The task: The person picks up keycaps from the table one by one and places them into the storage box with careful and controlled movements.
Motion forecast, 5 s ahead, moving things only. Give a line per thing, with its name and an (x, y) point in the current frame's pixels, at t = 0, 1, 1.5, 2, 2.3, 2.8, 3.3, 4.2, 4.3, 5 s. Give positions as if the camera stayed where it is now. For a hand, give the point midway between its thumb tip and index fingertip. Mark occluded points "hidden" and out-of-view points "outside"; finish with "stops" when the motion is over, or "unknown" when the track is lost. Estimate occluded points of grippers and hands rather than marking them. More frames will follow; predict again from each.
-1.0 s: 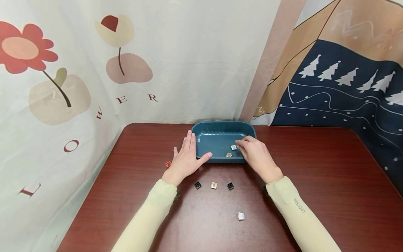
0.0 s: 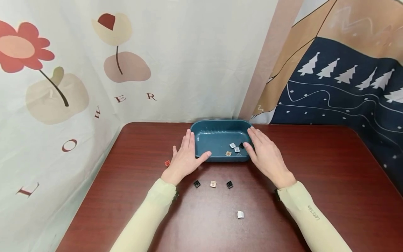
red keycap: (167, 163) (167, 163) hidden hidden hidden (169, 166) (170, 166) hidden hidden (203, 145)

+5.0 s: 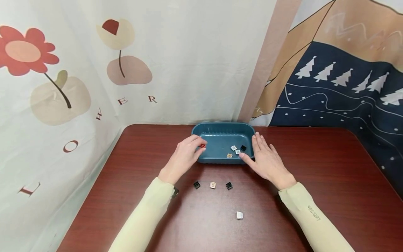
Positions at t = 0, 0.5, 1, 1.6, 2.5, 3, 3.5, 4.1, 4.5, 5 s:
left hand: (201, 148) (207, 147) (209, 148) (205, 142) (193, 155) (195, 170) (200, 183) (195, 189) stops

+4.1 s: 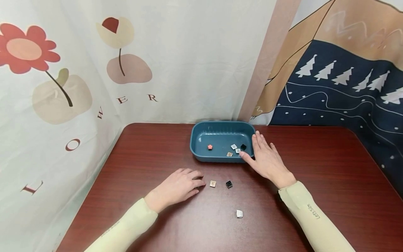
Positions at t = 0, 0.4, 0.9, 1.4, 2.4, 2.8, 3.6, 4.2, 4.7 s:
black keycap: (197, 184) (198, 184) hidden hidden hidden hidden hidden (216, 154) (216, 154)
left hand: (196, 188) (194, 188) (193, 188) (194, 182) (210, 162) (211, 155) (214, 148) stops

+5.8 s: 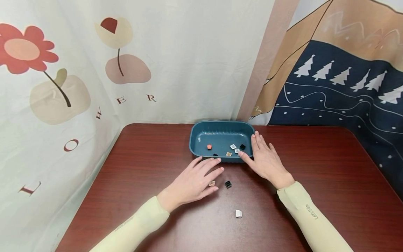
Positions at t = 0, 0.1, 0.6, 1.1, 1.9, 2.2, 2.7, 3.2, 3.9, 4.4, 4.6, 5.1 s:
left hand: (215, 179) (215, 180) (216, 184) (212, 188) (204, 187) (204, 188) (204, 186) (207, 175) (210, 155) (213, 148) stops

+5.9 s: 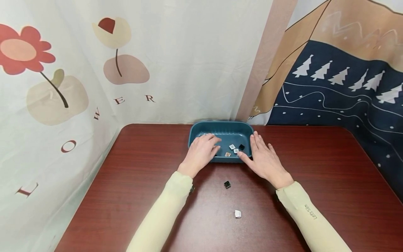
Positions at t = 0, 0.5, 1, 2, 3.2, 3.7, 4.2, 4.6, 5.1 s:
left hand: (215, 145) (218, 148) (221, 161) (230, 189) (224, 192) (220, 192) (218, 192) (217, 187) (218, 181)

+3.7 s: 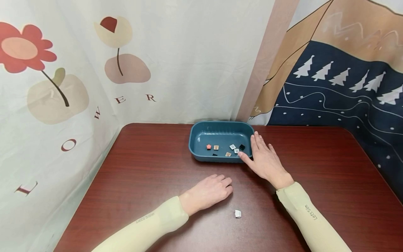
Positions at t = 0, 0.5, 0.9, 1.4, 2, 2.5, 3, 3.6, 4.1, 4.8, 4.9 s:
left hand: (220, 191) (218, 192) (218, 187) (218, 180) (215, 169) (210, 153) (205, 146) (201, 142) (203, 142) (208, 141) (210, 141)

